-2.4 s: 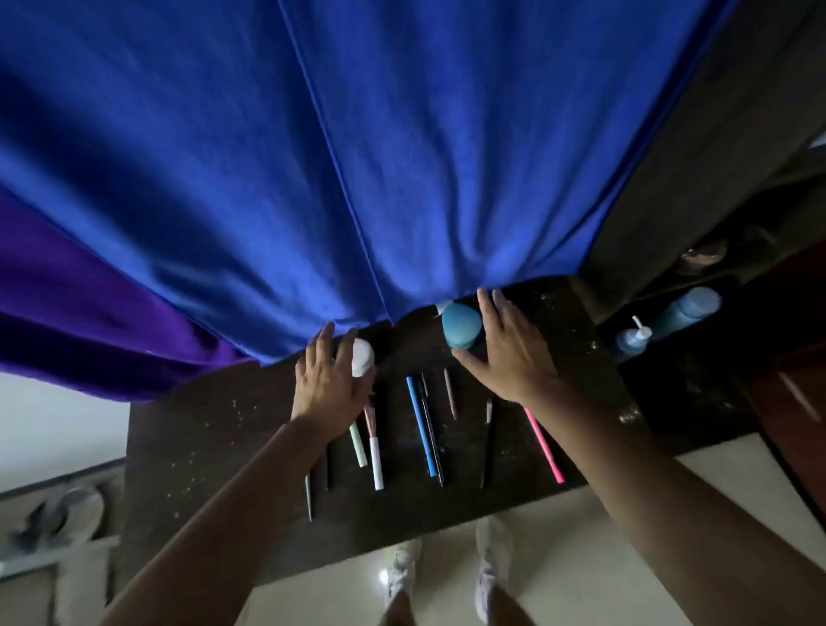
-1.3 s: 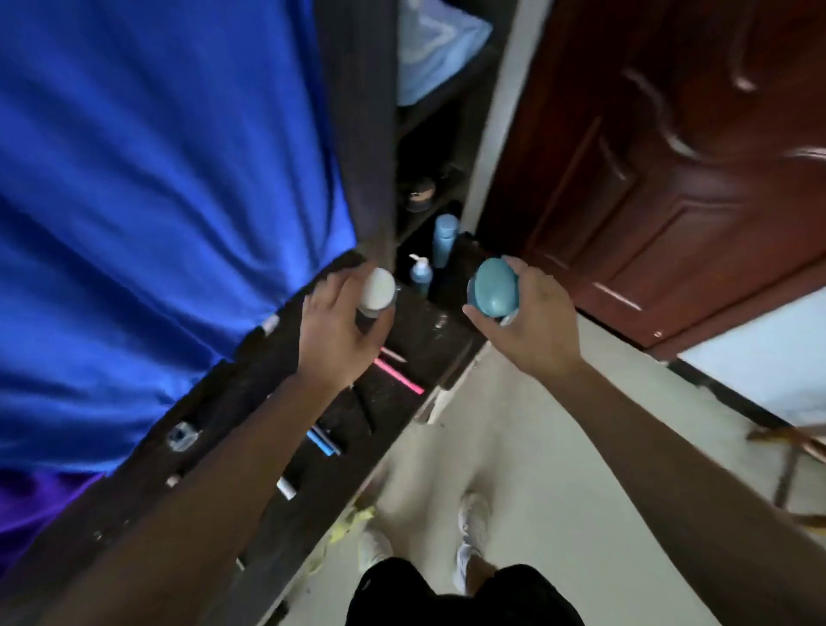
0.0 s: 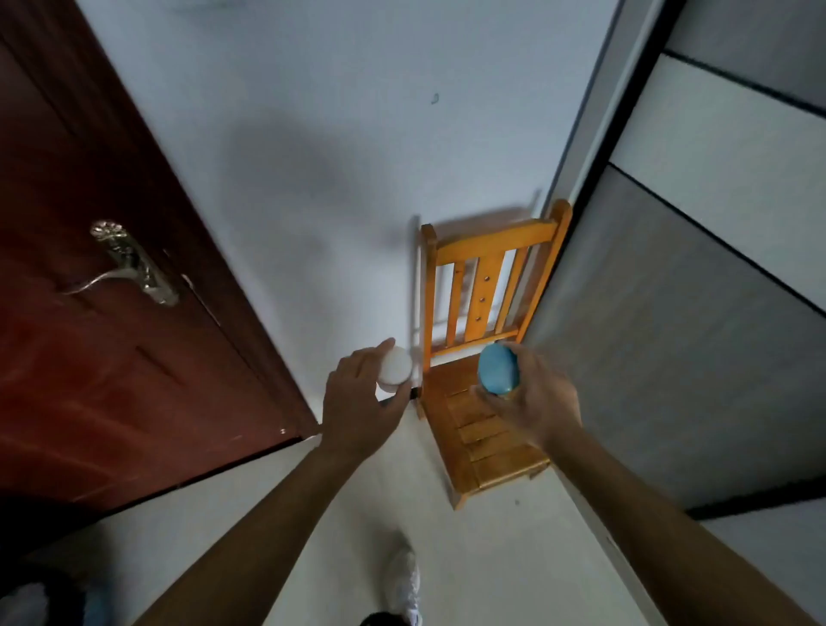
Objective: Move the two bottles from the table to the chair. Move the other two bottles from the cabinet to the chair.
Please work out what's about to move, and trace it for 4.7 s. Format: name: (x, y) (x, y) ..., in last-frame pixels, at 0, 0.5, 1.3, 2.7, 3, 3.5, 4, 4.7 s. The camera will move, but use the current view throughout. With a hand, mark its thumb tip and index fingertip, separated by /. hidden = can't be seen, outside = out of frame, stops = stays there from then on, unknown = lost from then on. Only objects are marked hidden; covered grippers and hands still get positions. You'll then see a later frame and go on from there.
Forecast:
small white jar: (394, 368) (462, 289) (437, 381) stops
teal oval-capped bottle: (498, 369) (524, 283) (465, 367) (455, 370) stops
left hand: (408, 386)/(387, 344) (477, 299)/(457, 275) (448, 386)/(432, 369) (281, 415)/(159, 401) unknown
right hand: (473, 389)/(506, 346) (508, 291)/(526, 270) (456, 381)/(464, 357) (359, 255)/(320, 195) outside unknown

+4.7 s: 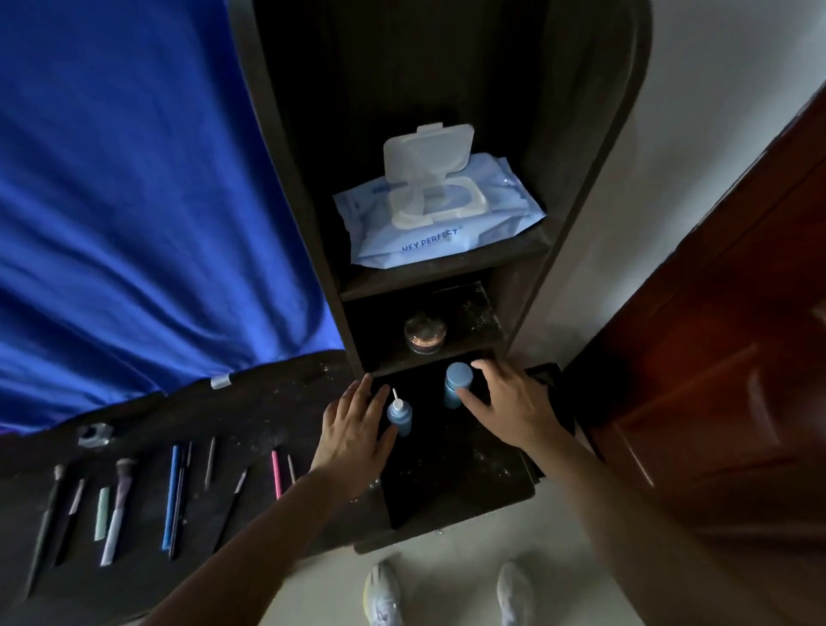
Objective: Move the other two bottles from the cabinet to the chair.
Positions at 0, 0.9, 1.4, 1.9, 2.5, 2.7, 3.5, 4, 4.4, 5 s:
blue pump bottle: (400, 414) (408, 424) (471, 390) outside hidden hidden hidden outside outside hidden
light blue flat-capped bottle: (457, 383) (472, 399) (563, 389) outside hidden hidden hidden hidden outside hidden
left hand: (393, 427)/(384, 386) (420, 433)/(400, 403) (484, 406)/(472, 377) outside unknown
right hand: (460, 389)/(477, 364) (463, 414)/(479, 385) (553, 402)/(581, 366) outside unknown

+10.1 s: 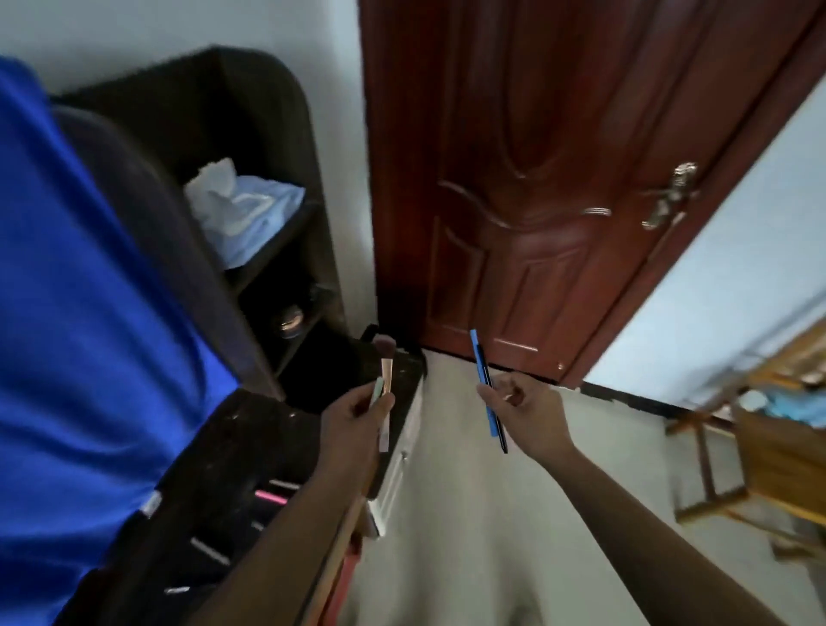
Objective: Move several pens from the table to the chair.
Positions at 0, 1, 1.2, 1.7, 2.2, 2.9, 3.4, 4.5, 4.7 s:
pink makeup brush and mint stick bunch: (385, 391) outside outside outside outside (776, 439) stops
blue and black pen bunch: (488, 390) outside outside outside outside (797, 442) stops
left hand: (390, 398)/(389, 385) outside outside outside outside (780, 436)/(760, 429) (819, 416)/(787, 403) outside outside
right hand: (478, 386)/(487, 393) outside outside outside outside (812, 448)/(807, 446) outside outside outside

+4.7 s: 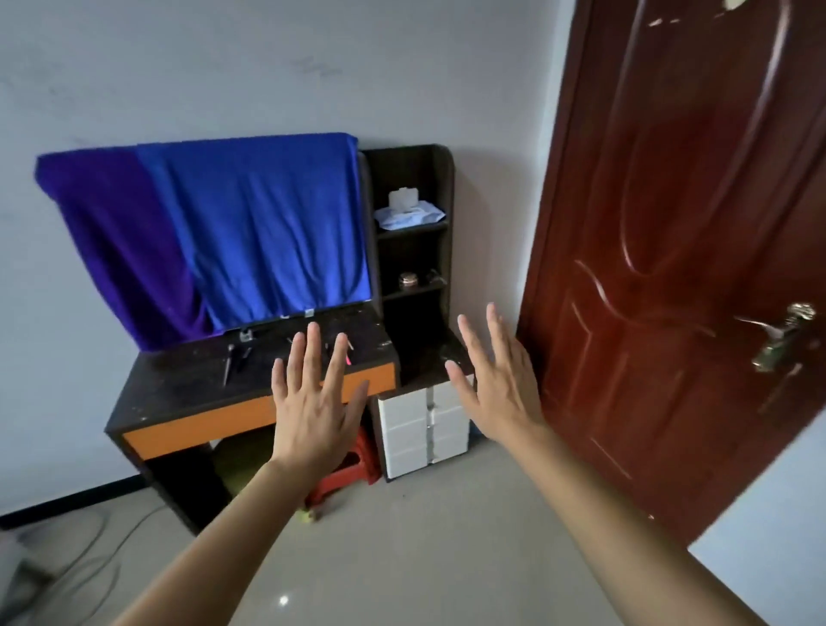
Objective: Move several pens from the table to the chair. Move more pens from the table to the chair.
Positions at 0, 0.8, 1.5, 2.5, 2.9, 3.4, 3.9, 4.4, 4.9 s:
green and black brush bunch: (232, 363) (232, 363) (232, 363) (246, 357) (246, 331) (267, 275) (354, 295) (521, 475) outside
thin brush and brown pencil bunch: (302, 345) (302, 345) (302, 345) (293, 352) (292, 324) (306, 291) (366, 338) outside outside
left hand: (361, 383)/(337, 340) (267, 335)/(247, 317) (225, 340)/(209, 333) (240, 361)/(240, 360) (242, 336)/(243, 333) (265, 285)/(265, 280) (347, 308)/(353, 302) (521, 483)/(534, 475) outside
right hand: (453, 363)/(467, 318) (339, 321)/(348, 299) (290, 324)/(311, 308) (291, 348)/(295, 349) (290, 321)/(294, 325) (302, 283)/(305, 282) (373, 326)/(377, 325) (577, 622)/outside outside

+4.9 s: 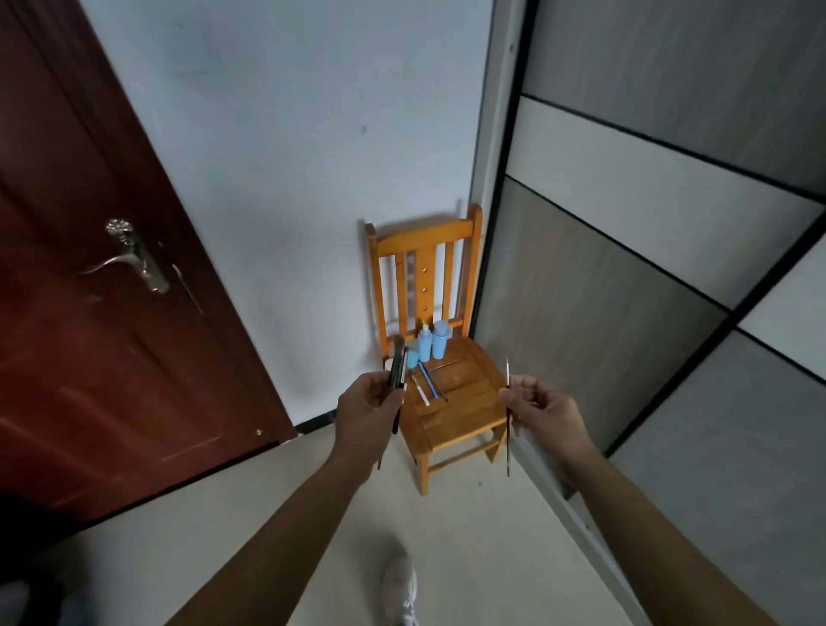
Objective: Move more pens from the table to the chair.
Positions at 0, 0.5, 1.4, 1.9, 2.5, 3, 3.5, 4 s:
green and black brush bunch: (394, 387) (426, 261) (441, 280) (441, 362) (456, 374) (456, 374) hidden hidden
thin brush and brown pencil bunch: (508, 414) (499, 281) (485, 275) (472, 358) (465, 364) (465, 364) hidden hidden
left hand: (399, 391)/(398, 377) (428, 264)/(427, 253) (445, 288)/(443, 283) (444, 365)/(439, 365) (446, 373)/(438, 374) (408, 280)/(386, 270) (246, 306)/(165, 299) unknown
right hand: (502, 393)/(503, 389) (495, 268)/(497, 266) (480, 274)/(479, 274) (465, 353)/(465, 352) (467, 363)/(468, 364) (457, 261)/(454, 251) (294, 246)/(266, 207) outside

